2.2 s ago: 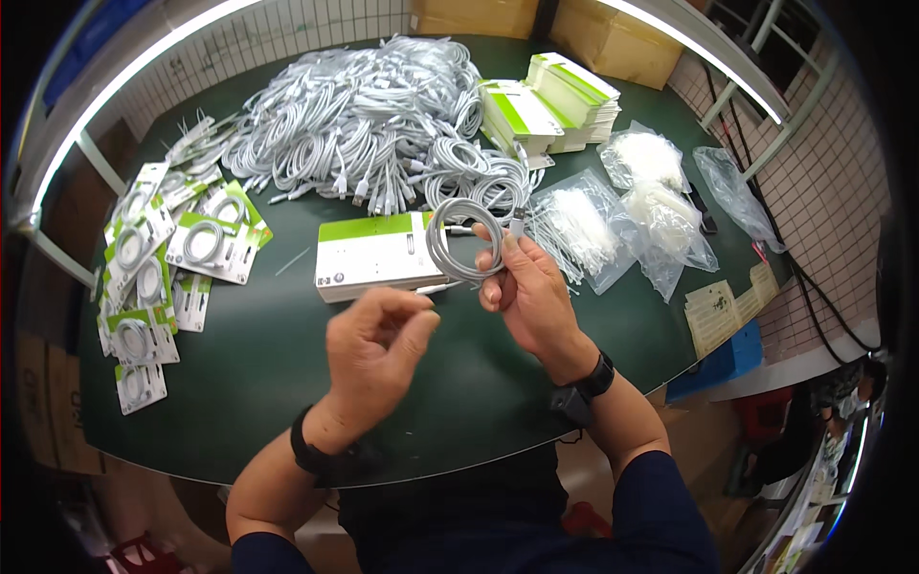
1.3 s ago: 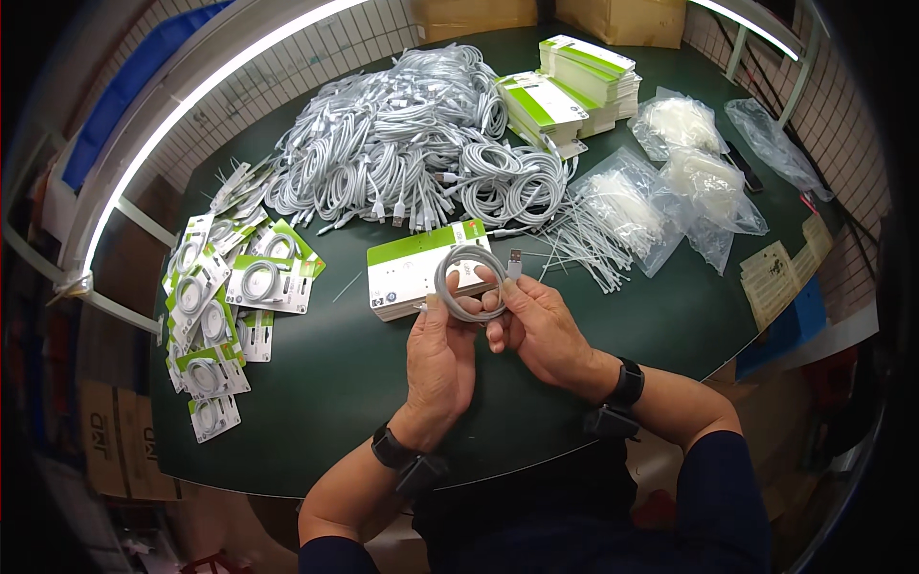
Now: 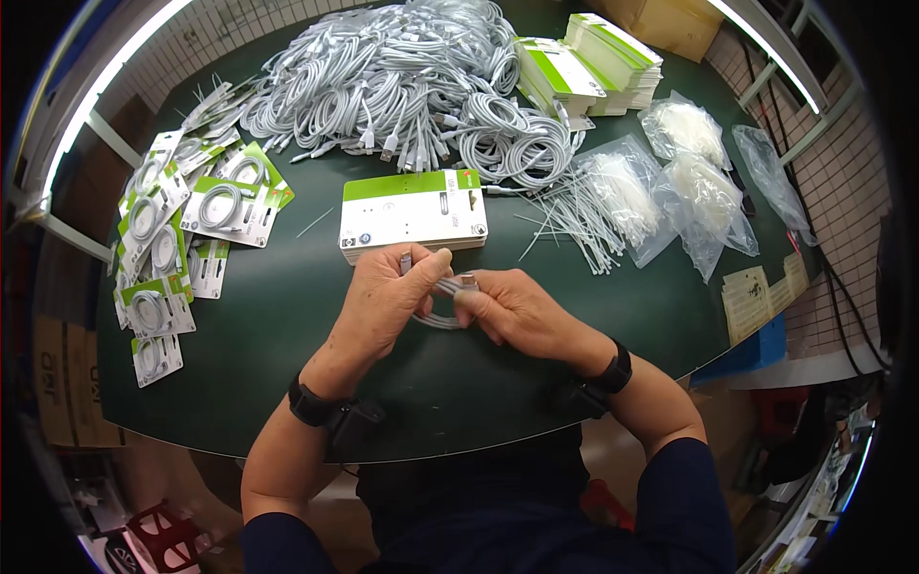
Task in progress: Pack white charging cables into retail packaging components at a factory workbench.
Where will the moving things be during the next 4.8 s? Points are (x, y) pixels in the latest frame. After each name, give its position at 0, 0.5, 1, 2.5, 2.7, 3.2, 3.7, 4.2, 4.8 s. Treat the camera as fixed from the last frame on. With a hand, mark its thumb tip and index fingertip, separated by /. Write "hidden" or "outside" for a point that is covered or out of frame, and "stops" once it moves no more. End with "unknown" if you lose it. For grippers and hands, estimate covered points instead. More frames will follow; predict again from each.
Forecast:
coiled white charging cable: (441, 300) (450, 309) (445, 283) (456, 242) (463, 254) (466, 238) (474, 261) (464, 258) (464, 254)
left hand: (439, 257)/(443, 264) (446, 302)/(450, 286) (446, 287)/(440, 232) (489, 304)/(498, 289) (481, 311)/(487, 303) (468, 289)/(465, 278) (483, 301)/(475, 294) (474, 307)/(468, 302) (465, 295)/(459, 288)
right hand: (459, 286)/(459, 313) (463, 299)/(473, 328) (465, 292)/(465, 310) (493, 302)/(472, 264) (497, 312)/(483, 283) (482, 288)/(476, 253) (491, 298)/(483, 258) (488, 305)/(469, 267) (496, 300)/(495, 281)

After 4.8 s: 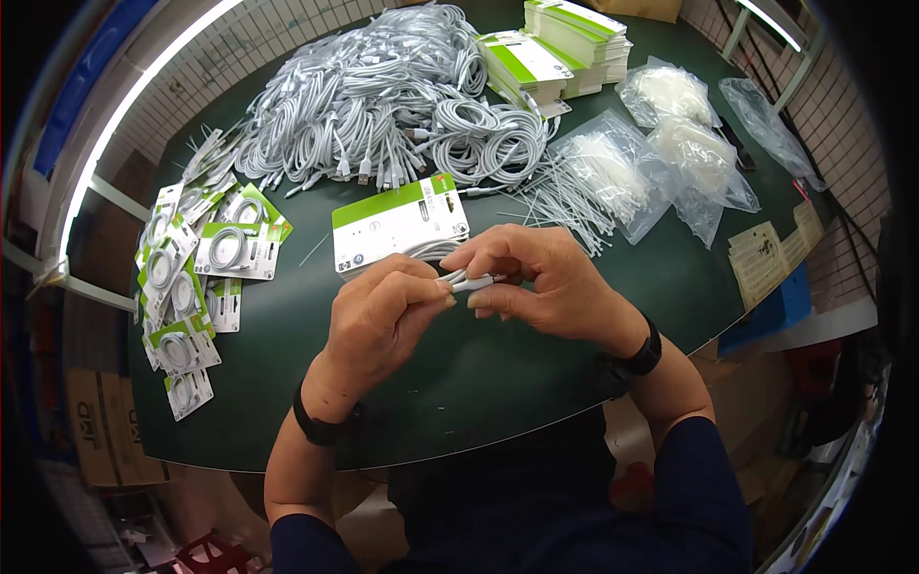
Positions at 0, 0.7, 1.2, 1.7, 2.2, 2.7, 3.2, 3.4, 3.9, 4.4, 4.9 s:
coiled white charging cable: (438, 261) (460, 312) (444, 287) (441, 278) (463, 227) (479, 198) (490, 188) (486, 193) (445, 236) (436, 275) (425, 288)
green and white packaging card: (399, 222) (399, 222) (399, 222) (399, 222) (399, 222) (410, 217) (403, 211) (426, 278) (434, 300) (416, 335) (415, 305)
left hand: (447, 298)/(437, 293) (461, 369)/(474, 360) (447, 350)/(460, 337) (439, 340)/(450, 331) (426, 288)/(422, 273) (406, 263)/(388, 193) (376, 248)/(374, 218) (395, 290)/(400, 272) (434, 311)/(433, 297) (398, 335)/(432, 330) (413, 339)/(424, 309)
right hand: (475, 300)/(471, 282) (499, 361)/(488, 335) (480, 343)/(475, 323) (468, 338)/(460, 317) (479, 286)/(475, 262) (486, 248)/(486, 232) (493, 241)/(496, 223) (493, 246)/(495, 228) (451, 281)/(450, 267) (454, 318)/(446, 305) (453, 329)/(442, 319)

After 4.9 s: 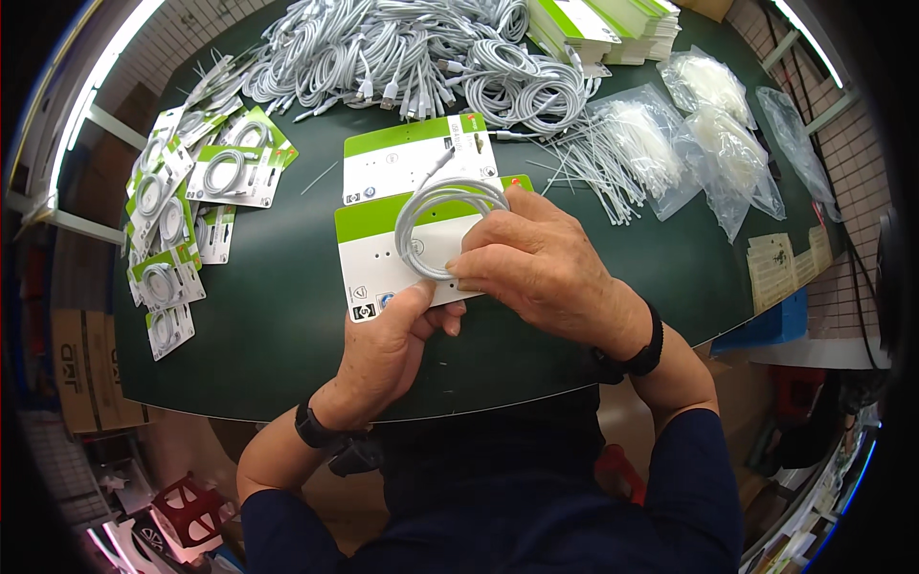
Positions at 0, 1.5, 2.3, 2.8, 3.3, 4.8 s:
coiled white charging cable: (448, 228) (451, 216) (426, 211) (409, 200) (424, 225) (622, 401)
green and white packaging card: (431, 247) (426, 228) (424, 214) (419, 206) (429, 219) (528, 385)
left hand: (425, 284)/(440, 253) (434, 219)/(438, 212) (407, 214)/(401, 194) (393, 202)/(385, 182) (404, 228)/(403, 208) (500, 374)/(536, 351)
right hand: (473, 278)/(464, 265) (472, 277)/(453, 258) (560, 179)/(563, 160) (592, 176)/(596, 171) (592, 155)/(597, 153) (532, 290)/(548, 275)

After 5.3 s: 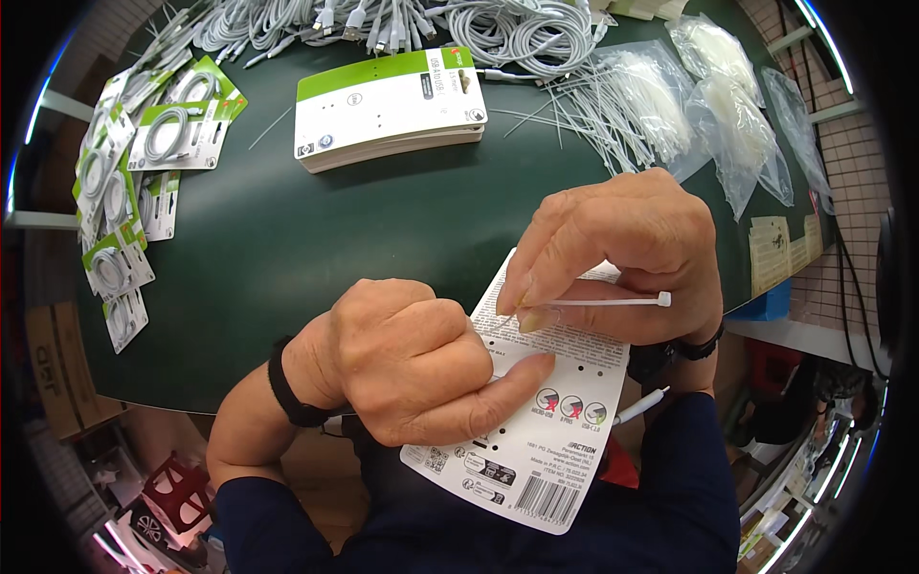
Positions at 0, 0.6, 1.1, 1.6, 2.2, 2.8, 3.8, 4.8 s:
coiled white charging cable: (639, 406) (638, 398) (638, 331) (436, 117) (460, 113) (457, 120) (466, 112) (468, 115)
green and white packaging card: (527, 390) (524, 395) (516, 338) (431, 112) (458, 110) (451, 118) (443, 111) (450, 115)
white zip tie: (596, 301) (562, 315) (550, 243) (426, 217) (453, 214) (460, 264) (464, 262) (518, 205)
left hand: (488, 373)/(533, 351) (490, 368)/(535, 344) (494, 316)/(526, 280) (419, 127)/(405, 103) (435, 123)/(412, 100) (429, 133)/(411, 110) (427, 131)/(396, 85) (430, 132)/(413, 90)
right hand: (526, 319)/(543, 305) (523, 325)/(526, 312) (553, 203)/(550, 132) (483, 233)/(460, 236) (473, 219)/(465, 204) (471, 209)/(455, 205) (466, 207)/(457, 200) (476, 196)/(499, 183)

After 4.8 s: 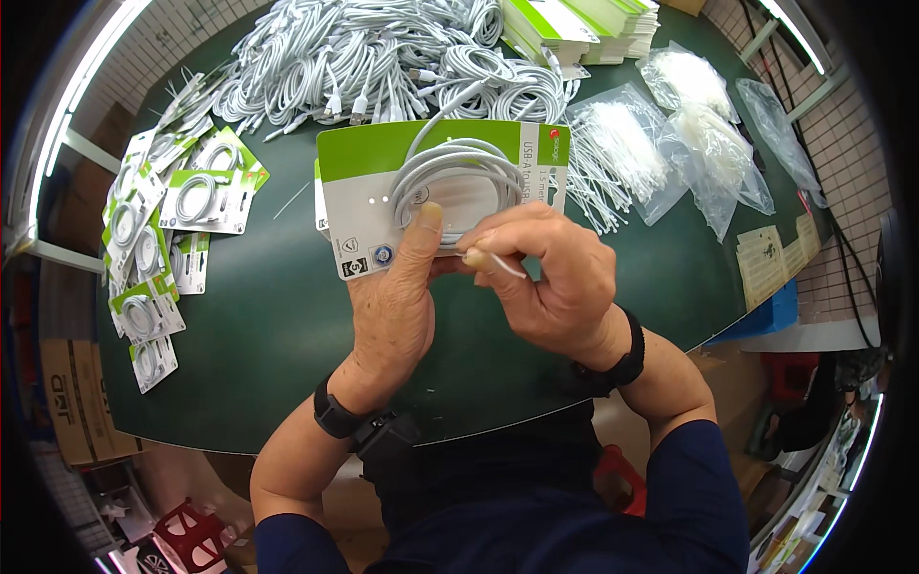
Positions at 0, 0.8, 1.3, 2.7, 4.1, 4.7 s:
coiled white charging cable: (457, 191) (468, 190) (473, 191) (480, 200) (509, 268) (518, 279)
green and white packaging card: (442, 192) (459, 197) (456, 192) (464, 198) (507, 248) (516, 262)
white zip tie: (500, 263) (501, 188) (466, 258) (475, 270) (485, 297) (487, 275)
left hand: (427, 209)/(412, 171) (450, 213)/(442, 183) (447, 213)/(440, 184) (462, 223)/(461, 205) (486, 271)/(489, 236) (488, 279)/(491, 248)
right hand: (467, 258)/(481, 247) (484, 218)/(490, 207) (493, 248)/(470, 239) (484, 254)/(475, 246) (547, 260)/(502, 219) (500, 249)/(488, 233)

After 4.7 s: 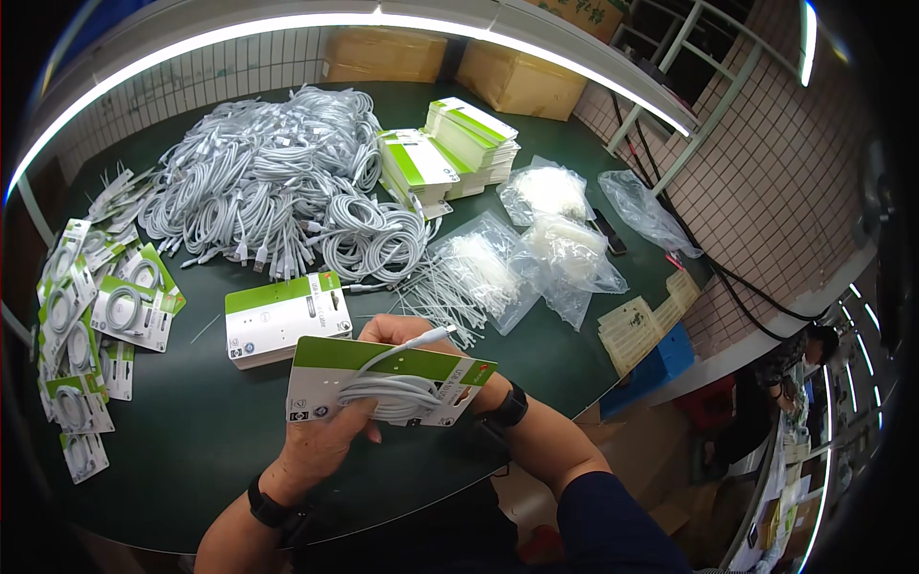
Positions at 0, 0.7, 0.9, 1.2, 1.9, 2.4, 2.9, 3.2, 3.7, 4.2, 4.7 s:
coiled white charging cable: (391, 395) (362, 394) (367, 375) (339, 336) (343, 378) (357, 382) (352, 379) (352, 377) (356, 375) (337, 384) (337, 381)
green and white packaging card: (388, 382) (351, 377) (349, 358) (337, 329) (350, 372) (359, 382) (349, 371) stops
white zip tie: (366, 394) (365, 374) (366, 364) (366, 350) (367, 317) (368, 315) (372, 316) (368, 315) (368, 315) hidden hidden
left hand: (367, 397)/(367, 373) (355, 382)/(350, 375) (355, 376)/(350, 362) (337, 352)/(327, 328) (331, 386)/(328, 331) (329, 385)/(345, 346) (325, 375)/(335, 360) (327, 375)/(331, 364) (330, 371)/(335, 365) (314, 380)/(316, 372) (315, 369)/(311, 360)
right hand: (374, 373)/(364, 361) (376, 353)/(386, 356) (381, 335)/(385, 337) (399, 317)/(389, 302) (376, 354)/(368, 335) (365, 367)/(364, 347) (365, 364)/(377, 354) (366, 364)/(376, 356) (379, 350)/(381, 339) (432, 320)/(437, 311) (436, 308)/(442, 303)

